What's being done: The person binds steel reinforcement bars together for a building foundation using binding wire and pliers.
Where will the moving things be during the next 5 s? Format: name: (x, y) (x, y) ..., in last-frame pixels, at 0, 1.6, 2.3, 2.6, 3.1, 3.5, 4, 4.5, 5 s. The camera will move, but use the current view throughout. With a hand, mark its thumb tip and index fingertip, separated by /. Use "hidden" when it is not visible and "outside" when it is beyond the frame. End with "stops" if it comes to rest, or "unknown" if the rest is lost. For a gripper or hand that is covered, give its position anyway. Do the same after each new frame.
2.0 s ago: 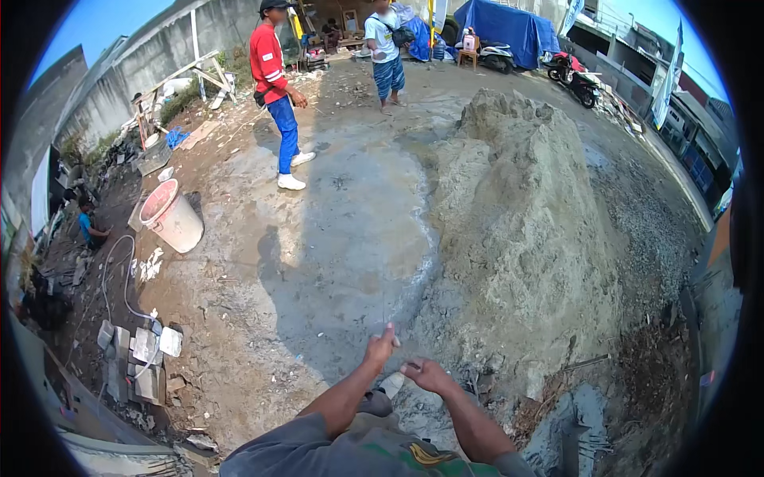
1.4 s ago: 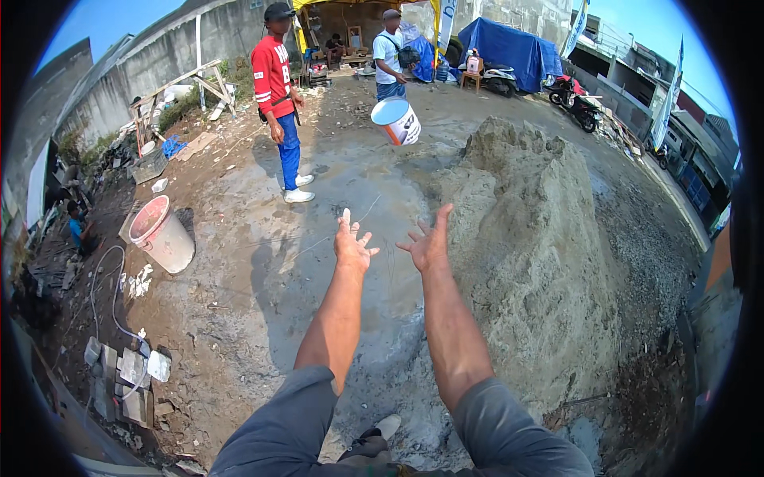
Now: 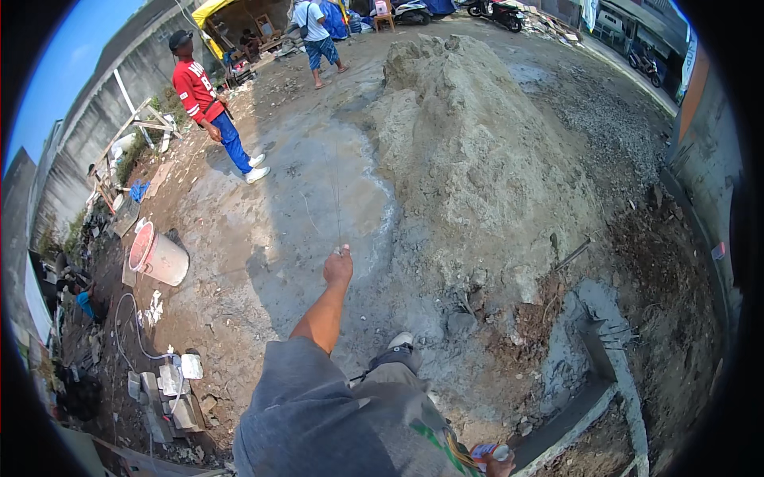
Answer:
bunch of thin binding wires: (340, 244) (553, 389) (649, 428) (660, 425) hidden hidden hidden hidden hidden
left hand: (348, 247)/(344, 259) (557, 395)/(545, 396) (649, 434)/(645, 430) (661, 427)/(654, 429) unknown

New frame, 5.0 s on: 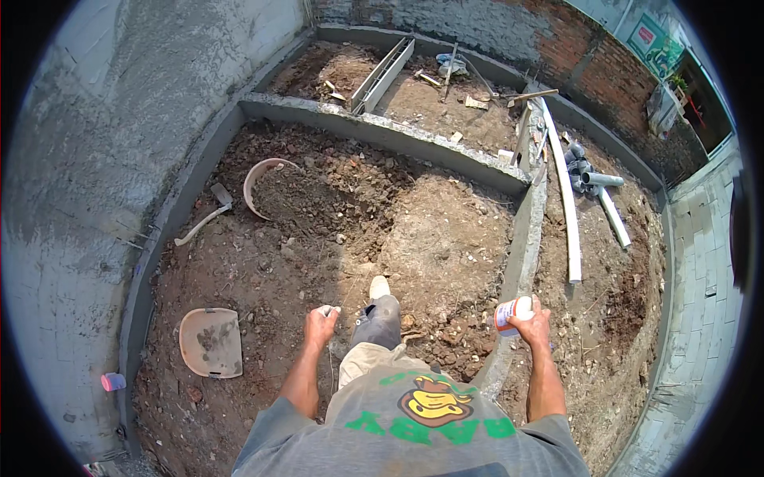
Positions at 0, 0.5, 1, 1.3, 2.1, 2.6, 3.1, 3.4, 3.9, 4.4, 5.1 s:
small white tub with orange label: (513, 315) (513, 262) (506, 95) (487, 43) (459, 67) (456, 80) stops
bunch of thin binding wires: (328, 312) (325, 137) (341, 11) (368, 1) (409, 47) (418, 77) (416, 79) (421, 67) (436, 91) hidden hidden
single strand of binding wire: hidden hidden hidden hidden hidden hidden hidden (429, 54) (418, 69) (412, 79) (406, 85)
left hand: (333, 303)/(330, 304) (325, 133)/(326, 144) outside/(334, 3) outside (404, 45)/(407, 45) (415, 74)/(416, 76) (416, 75)/(418, 77) (422, 65)/(424, 67) (437, 85)/(436, 95) (406, 72)/(407, 76) (390, 90)/(389, 92)
right hand: (508, 320)/(537, 294) (506, 266)/(528, 256) (508, 98)/(515, 85) (488, 46)/(496, 36) (460, 66)/(464, 65) (454, 81)/(461, 77) (455, 80)/(461, 78) (427, 60)/(427, 60) (421, 69)/(421, 69) (421, 82)/(421, 83) (420, 80)/(422, 80)

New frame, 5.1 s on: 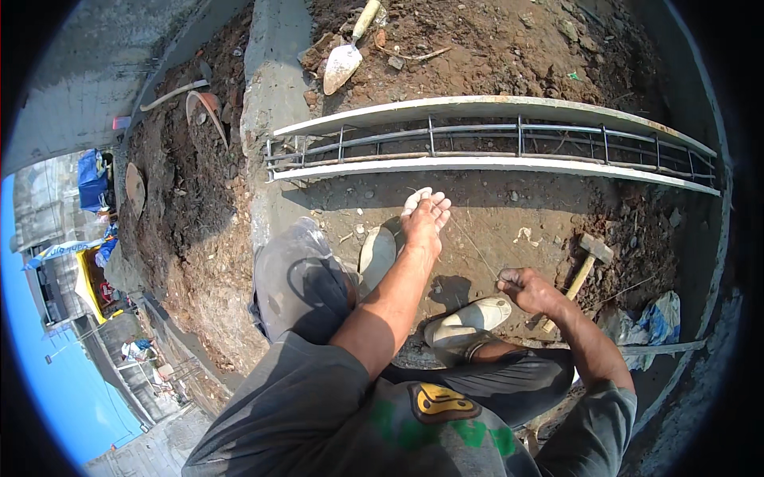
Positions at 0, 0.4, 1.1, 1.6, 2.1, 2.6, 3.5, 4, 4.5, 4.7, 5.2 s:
single strand of binding wire: (472, 244) (447, 225) (451, 253) (428, 234) (427, 244) (428, 236) (414, 206) (413, 222) (422, 212) (420, 209) (427, 208)
long white formwork board: (507, 165) (507, 165) (507, 165) (507, 165) (507, 165) (497, 170) (490, 186) (483, 196) (477, 193) (476, 192) (469, 189)
left hand: (429, 194)/(432, 192) (410, 185)/(405, 184) (348, 181)/(340, 156) (345, 177)/(348, 164) (342, 179)/(345, 168) (340, 179)/(342, 168) (341, 190)/(345, 177) (343, 194)/(347, 180) (341, 190)/(345, 176) stops
right hand: (508, 289)/(508, 294) (470, 263)/(472, 261) (455, 261)/(459, 261) (423, 233)/(430, 238) (420, 242)/(431, 249) (424, 233)/(433, 240) (414, 198)/(414, 217) (421, 222)/(421, 240) (419, 208)/(421, 228) (419, 200)/(421, 220) (429, 203)/(432, 201)

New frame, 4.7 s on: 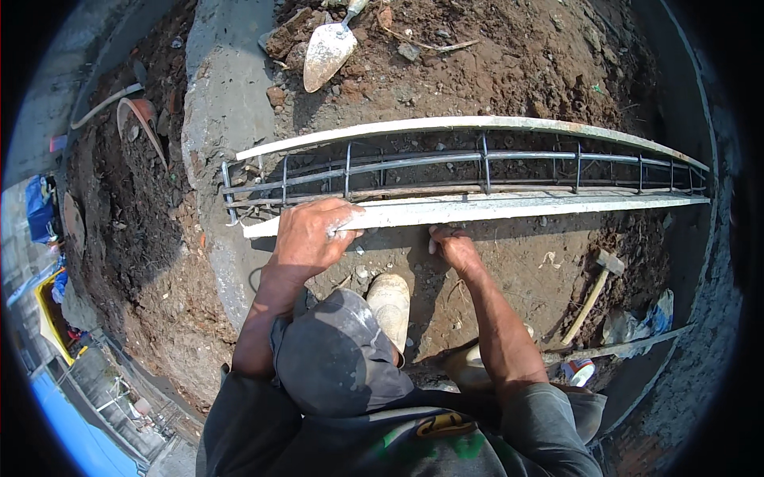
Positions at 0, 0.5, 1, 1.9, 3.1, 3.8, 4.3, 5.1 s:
single strand of binding wire: (433, 238) (440, 237) hidden hidden hidden (420, 123) (427, 125) (373, 115)
long white formwork board: (489, 211) (487, 210) (510, 207) stops
long white formwork board with rust stains: (482, 123) (482, 123) (482, 123) (486, 123) (513, 128) stops
left hand: (354, 235)/(358, 214) (355, 233)/(357, 211) (377, 144)/(367, 104) (383, 139)/(382, 125) (402, 100)/(380, 114) (427, 120)/(405, 111) (422, 114)/(413, 104) (339, 43)/(334, 48)
right hand: (432, 228)/(435, 252) (444, 231)/(444, 227) (447, 223)/(457, 226) (444, 222)/(448, 223) (419, 222)/(422, 215) (416, 221)/(424, 213) (432, 250)/(432, 253) (422, 238)/(426, 238)

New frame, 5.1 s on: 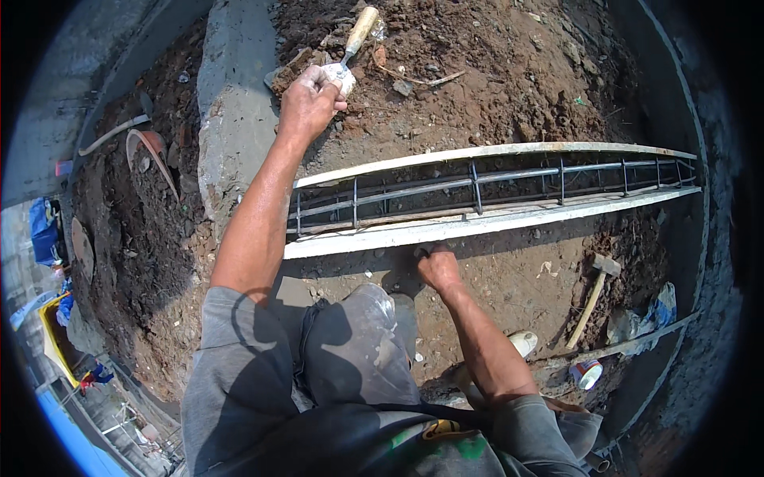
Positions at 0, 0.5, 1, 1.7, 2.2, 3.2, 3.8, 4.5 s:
single strand of binding wire: (370, 149) (397, 185) (357, 175) (409, 177) (398, 196) (420, 190) (368, 179) (398, 179)
left hand: (335, 85)/(332, 90) (366, 136)/(362, 147) (288, 114)/(291, 120) (394, 115)/(390, 127) (380, 134)/(381, 141) (418, 196)/(412, 187) (375, 163)/(372, 159) (393, 152)/(385, 153)
right hand: (422, 259)/(425, 258) (447, 290)/(446, 285) (426, 263)/(431, 258) (429, 244)/(433, 245) (422, 277)/(421, 265) (415, 192)/(418, 184) (386, 204)/(391, 199) (420, 180)/(426, 182)

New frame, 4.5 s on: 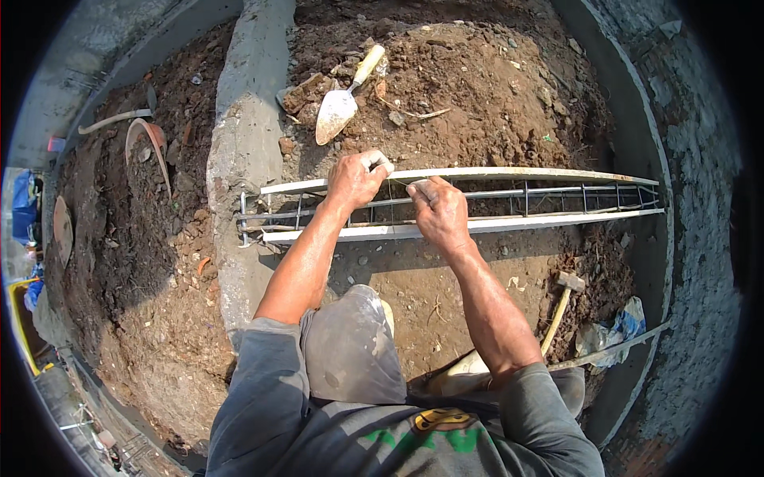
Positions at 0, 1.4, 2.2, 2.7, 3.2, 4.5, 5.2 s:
bunch of thin binding wires: hidden hidden hidden hidden hidden (495, 311) (496, 356)
single strand of binding wire: (392, 191) (389, 197) (373, 161) (384, 184) (390, 183) hidden hidden
long white formwork board with rust stains: (469, 173) (472, 172) (470, 173) (470, 173) (470, 173) (480, 167) (572, 182)
left hand: (389, 169)/(382, 170) (391, 168)/(384, 163) (373, 139)/(368, 134) (372, 157)/(389, 148) (379, 176)/(379, 169) (369, 164)/(387, 149) (525, 261)/(537, 245)
right hand: (411, 190)/(415, 193) (476, 162)/(480, 153) (395, 140)/(390, 131) (390, 190)/(390, 184) (398, 163)/(403, 158) (508, 313)/(511, 309) (502, 357)/(502, 357)

